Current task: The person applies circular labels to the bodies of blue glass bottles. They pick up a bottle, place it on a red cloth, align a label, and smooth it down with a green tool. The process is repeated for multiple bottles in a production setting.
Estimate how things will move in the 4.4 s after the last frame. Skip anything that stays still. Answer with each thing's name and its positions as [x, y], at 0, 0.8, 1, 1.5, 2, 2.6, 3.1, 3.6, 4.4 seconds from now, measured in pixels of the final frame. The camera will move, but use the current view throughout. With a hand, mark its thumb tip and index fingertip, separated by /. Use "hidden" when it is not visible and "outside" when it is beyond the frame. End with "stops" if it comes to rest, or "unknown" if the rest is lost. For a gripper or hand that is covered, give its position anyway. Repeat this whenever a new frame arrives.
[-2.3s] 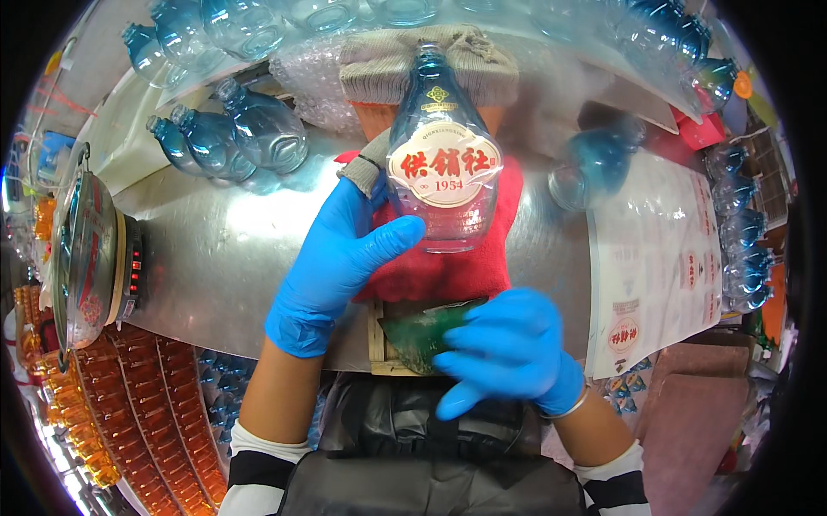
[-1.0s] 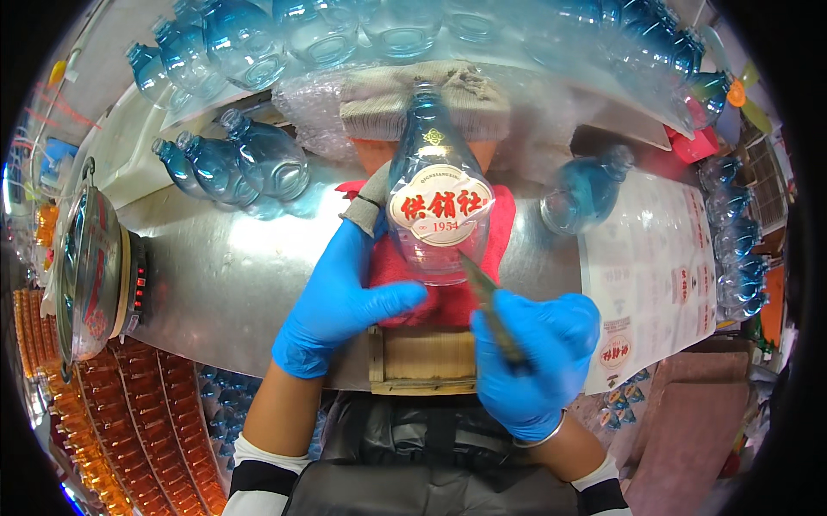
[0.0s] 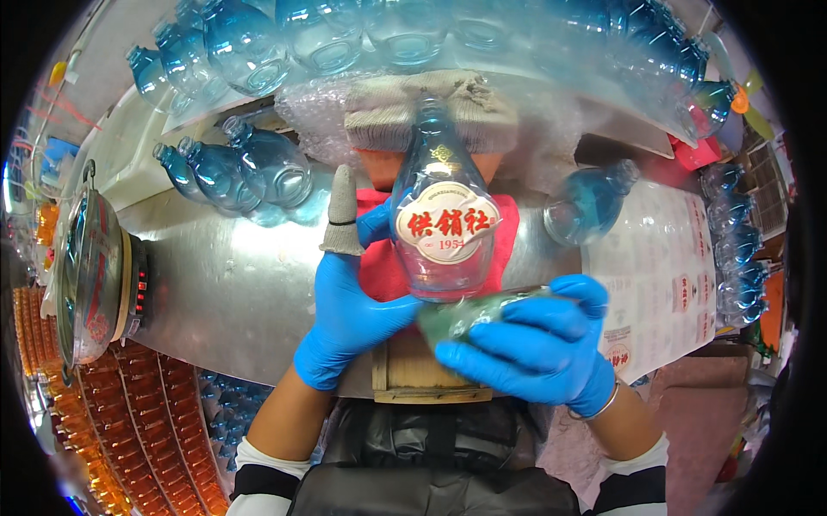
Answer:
green scraper card: [476, 319] [575, 251] [524, 331] [502, 329] [489, 301] [531, 295] [455, 305] [451, 304] [487, 100]
left hand: [433, 292]/[385, 196] [425, 293]/[383, 174] [417, 261]/[389, 176] [418, 276]/[390, 182] [374, 233]/[394, 175] [427, 279]/[395, 182] [457, 199]/[453, 184] [435, 152]/[452, 175] [457, 308]/[393, 178]
right hand: [490, 356]/[454, 357] [560, 261]/[567, 247] [495, 262]/[513, 271] [476, 265]/[491, 265] [490, 340]/[483, 322] [540, 318]/[533, 305] [476, 342]/[448, 342] [479, 308]/[453, 282] [467, 149]/[454, 112]

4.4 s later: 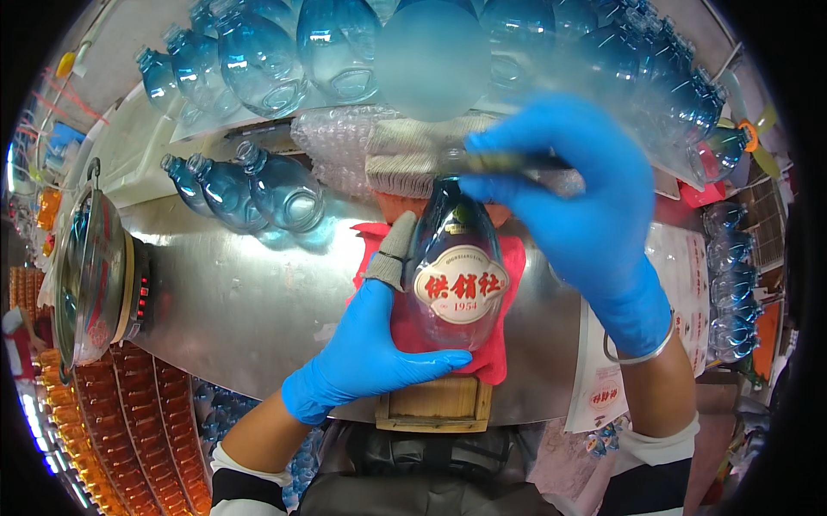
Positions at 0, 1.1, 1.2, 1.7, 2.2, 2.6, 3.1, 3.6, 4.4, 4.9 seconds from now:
green scraper card: [517, 163] [550, 323] [531, 343] [523, 333] [531, 333] [535, 331] [527, 324] [519, 367] [526, 346] [553, 308]
left hand: [464, 353]/[410, 219] [418, 322]/[381, 234] [433, 288]/[397, 200] [427, 278]/[422, 235] [429, 298]/[432, 237] [424, 290]/[436, 231] [429, 279]/[425, 232] [444, 339]/[408, 236] [432, 322]/[412, 225] [459, 340]/[393, 210]
right hand: [491, 208]/[484, 174] [546, 294]/[531, 268] [507, 283]/[498, 238] [476, 287]/[464, 226] [477, 303]/[458, 240] [481, 294]/[462, 236] [485, 267]/[466, 227] [471, 333]/[480, 230] [482, 318]/[479, 231] [560, 265]/[525, 259]

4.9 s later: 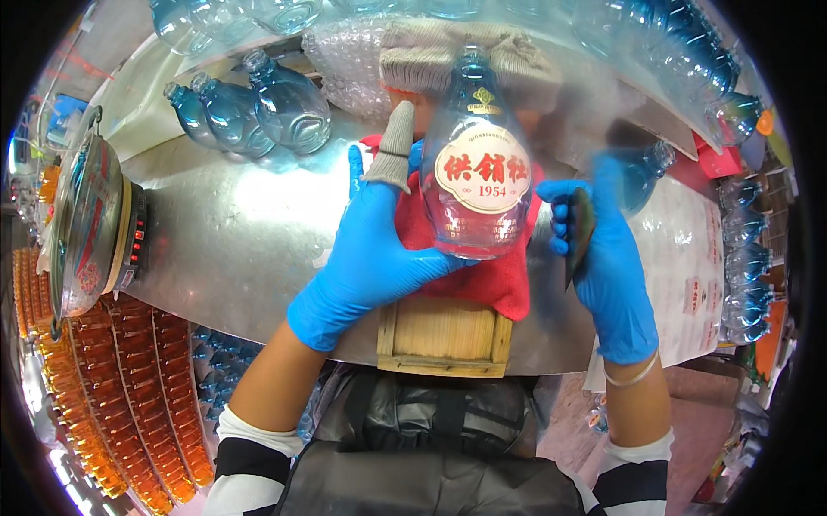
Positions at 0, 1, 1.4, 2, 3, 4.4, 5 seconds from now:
blue glass bottle with round label: [479, 161] [477, 170] [477, 175] [477, 180] [470, 175] [471, 174] [490, 180]
green scraper card: [579, 235] [581, 240] [544, 259] [562, 264] [551, 258] [546, 205] [557, 212]
left hand: [478, 260]/[407, 117] [459, 238]/[426, 127] [450, 179]/[449, 142] [443, 202]/[445, 149] [435, 174]/[437, 145] [451, 169]/[447, 137] [452, 190]/[461, 160]
right hand: [586, 185]/[548, 181] [567, 223]/[569, 209] [495, 207]/[538, 199] [503, 224]/[534, 200] [506, 202]/[518, 190] [557, 170]/[577, 177] [541, 263]/[566, 244]

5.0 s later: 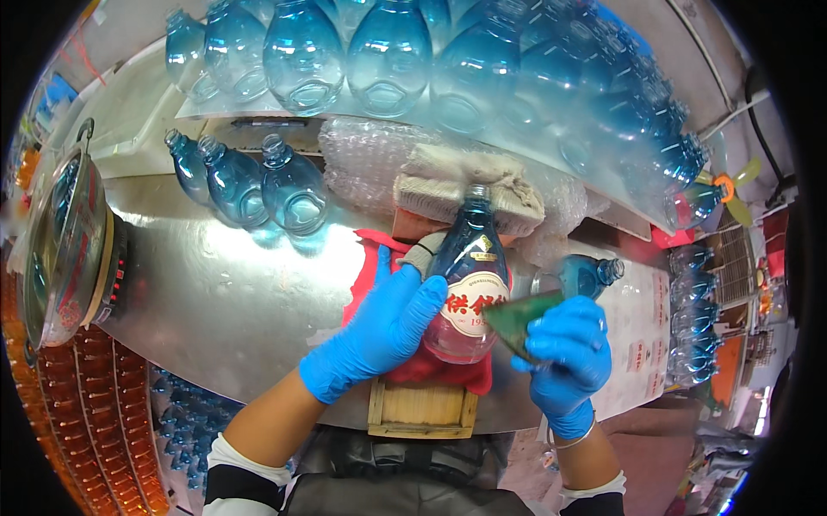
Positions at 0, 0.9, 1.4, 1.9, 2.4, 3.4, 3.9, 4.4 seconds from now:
green scraper card: [523, 322] [557, 346] [482, 212] [555, 265] [556, 223] [506, 395] [486, 351] [480, 384]
left hand: [438, 293]/[445, 261] [459, 356]/[447, 277] [475, 361]/[456, 274] [477, 361]/[460, 276] [472, 355]/[478, 244] [450, 353]/[471, 306] [461, 355]/[437, 275] [457, 354]/[414, 252]
right hand: [507, 358]/[528, 349] [547, 365]/[576, 326] [487, 215]/[483, 178] [554, 257]/[563, 221] [545, 219]/[562, 187] [489, 415]/[509, 395] [484, 393]/[474, 387] [488, 410]/[479, 413]

